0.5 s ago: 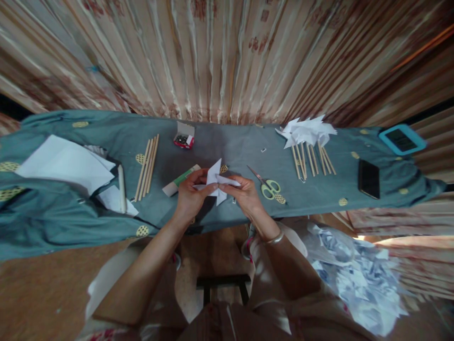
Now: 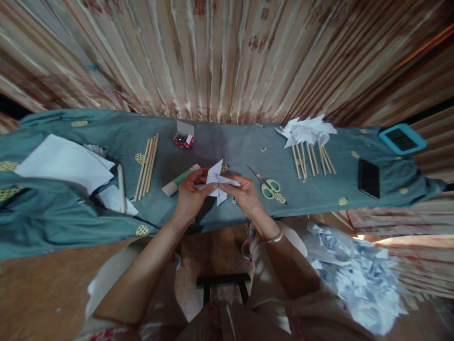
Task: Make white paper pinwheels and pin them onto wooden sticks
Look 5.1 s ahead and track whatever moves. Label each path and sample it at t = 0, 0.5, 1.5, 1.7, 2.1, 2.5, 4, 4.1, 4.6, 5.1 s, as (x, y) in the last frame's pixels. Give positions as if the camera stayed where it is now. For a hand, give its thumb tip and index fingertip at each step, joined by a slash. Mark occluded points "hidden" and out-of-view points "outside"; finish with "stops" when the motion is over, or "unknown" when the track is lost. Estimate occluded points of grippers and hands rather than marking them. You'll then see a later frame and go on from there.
white paper pinwheel: (218, 182) (217, 182) (215, 179) (216, 179) (216, 182) (214, 181) (219, 178) (220, 177) (223, 178) (239, 189)
wooden stick: (152, 163) (152, 163) (152, 163) (152, 163) (152, 163) (152, 163) (152, 163) (148, 164) (152, 165) (189, 186)
small metal thumbtack: hidden (218, 184) (215, 181) (216, 181) hidden hidden (220, 179) (221, 178) (226, 178) (242, 189)
left hand: (221, 185)/(212, 172) (219, 184)/(212, 175) (217, 180)/(210, 172) (218, 181)/(211, 173) (217, 184)/(210, 171) (216, 183)/(209, 170) (158, 167)/(160, 161) (154, 168)/(157, 161) (152, 169)/(153, 160) (185, 198)/(186, 192)
right hand: (218, 186)/(221, 182) (218, 186)/(221, 181) (217, 183)/(220, 181) (216, 183)/(218, 182) (216, 184)/(218, 184) (214, 184)/(216, 184) (222, 180)/(223, 180) (223, 180)/(223, 180) (227, 179)/(228, 181) (246, 192)/(243, 187)

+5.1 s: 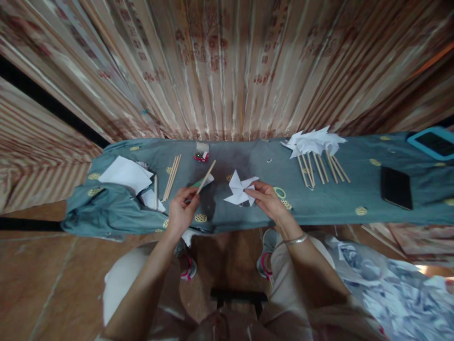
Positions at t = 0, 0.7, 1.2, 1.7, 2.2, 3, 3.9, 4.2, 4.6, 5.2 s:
white paper pinwheel: (240, 190) (233, 223) (228, 220) (229, 214) (229, 214) (229, 214) (229, 210) (229, 209) (229, 209) (231, 191)
wooden stick: (201, 187) (226, 222) (227, 226) (227, 228) (227, 229) (226, 230) (223, 243) (223, 249) (221, 255) (220, 218)
small metal thumbtack: (243, 190) hidden hidden hidden hidden (226, 215) hidden hidden hidden hidden
left hand: (199, 198)/(200, 194) (227, 233)/(227, 236) (227, 236)/(228, 237) (227, 237)/(227, 237) (226, 237)/(227, 237) (226, 237)/(227, 237) (229, 236)/(228, 236) (231, 239)/(228, 237) (231, 240)/(227, 237) (226, 220)/(224, 213)
right hand: (245, 192)/(245, 190) (239, 221)/(235, 222) (233, 219)/(230, 219) (237, 215)/(231, 211) stops

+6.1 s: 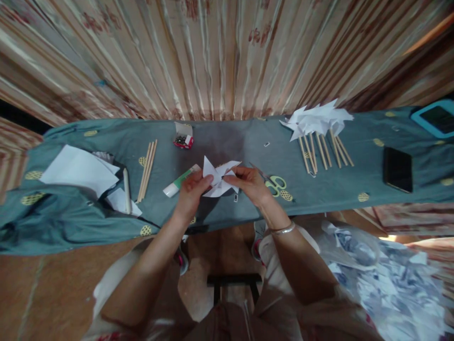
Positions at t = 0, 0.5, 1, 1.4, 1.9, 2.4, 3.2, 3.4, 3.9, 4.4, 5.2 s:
wooden stick: (219, 179) (221, 176) (221, 176) (222, 176) (216, 178) (219, 177) (223, 175) (224, 172) (223, 177) (212, 187) (224, 177)
left hand: (213, 175)/(215, 174) (217, 183)/(213, 174) (219, 184)/(213, 175) (217, 184)/(212, 174) (215, 182)/(211, 177) (217, 182)/(213, 177) (212, 180)/(208, 172) (215, 182)/(211, 175) (220, 186)/(218, 178) (206, 181)/(200, 163) (218, 187)/(216, 188)
right hand: (222, 179)/(223, 179) (216, 182)/(218, 181) (216, 182)/(219, 183) (216, 184)/(218, 183) (218, 181)/(224, 176) (218, 182)/(219, 179) (232, 175)/(234, 176) (230, 175)/(229, 174) (219, 184)/(223, 186) (224, 178)/(228, 180) (221, 186)/(224, 186)

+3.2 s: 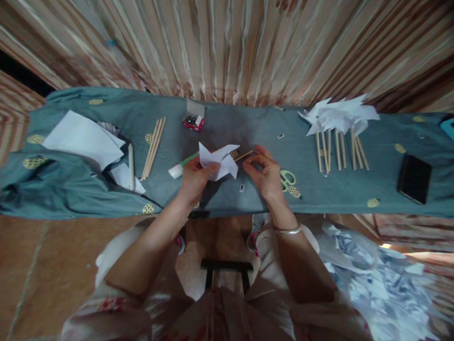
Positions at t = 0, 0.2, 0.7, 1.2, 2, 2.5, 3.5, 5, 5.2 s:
white paper pinwheel: (219, 162) (222, 163) (226, 168) (233, 165) (229, 168) stops
wooden stick: (233, 161) (235, 158) (233, 163) (220, 172) (234, 163) stops
left hand: (222, 165)/(218, 156) (225, 168)/(221, 159) (229, 172)/(227, 164) (215, 165)/(210, 144) (227, 173)/(224, 174) (226, 171)/(223, 172) (226, 171)/(222, 172) (226, 173)/(225, 171) (229, 172)/(225, 169)
right hand: (242, 163)/(244, 164) (241, 161)/(239, 161) (228, 170)/(231, 172) (234, 165)/(237, 167) (230, 172)/(233, 173) (229, 173)/(232, 174) (228, 174)/(232, 176) (228, 171)/(233, 176) (229, 169)/(234, 173)

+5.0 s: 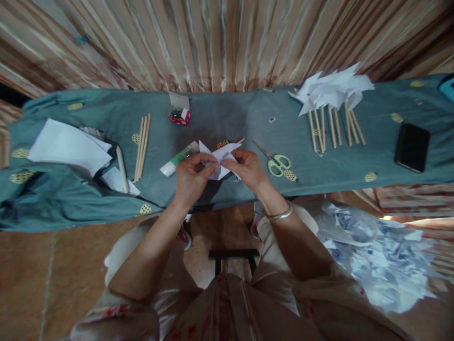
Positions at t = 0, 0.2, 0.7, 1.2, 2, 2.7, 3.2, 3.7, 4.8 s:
left hand: (217, 165)/(216, 163) (220, 163)/(216, 161) (219, 162)/(201, 142) (218, 163)/(206, 145) (216, 166)/(212, 165) (218, 162)/(215, 164) (219, 162)/(216, 164) (220, 161)/(216, 163) (227, 159)/(201, 135)
right hand: (219, 162)/(225, 167) (220, 161)/(225, 164) (219, 162)/(222, 165) (218, 167)/(221, 167) (222, 161)/(220, 153) (220, 164)/(222, 162) (220, 164)/(223, 164) (221, 163)/(224, 164) (226, 158)/(228, 159)

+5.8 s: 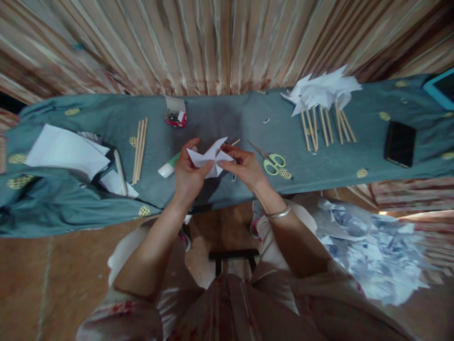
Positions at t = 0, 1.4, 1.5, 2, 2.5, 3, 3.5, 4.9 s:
white paper pinwheel: (212, 158) (188, 162) (189, 162) (192, 160) (195, 160) (197, 161) (202, 160) (208, 168)
wooden stick: (221, 154) (213, 157) (213, 158) (216, 157) (217, 156) (218, 155) (216, 156) (213, 161)
small metal thumbtack: hidden hidden hidden hidden hidden (231, 173) (233, 171) (214, 171)
left hand: (213, 162)/(198, 142) (191, 166)/(176, 151) (192, 166)/(176, 151) (195, 163)/(181, 151) (196, 163)/(182, 150) (199, 164)/(185, 151) (204, 165)/(189, 151) (214, 171)/(199, 152)
right hand: (218, 162)/(222, 163) (217, 173)/(215, 175) (220, 173)/(217, 175) (226, 174)/(222, 176) (230, 174)/(226, 176) (233, 173)/(232, 174) (237, 172)/(234, 175) (218, 171)/(217, 173)

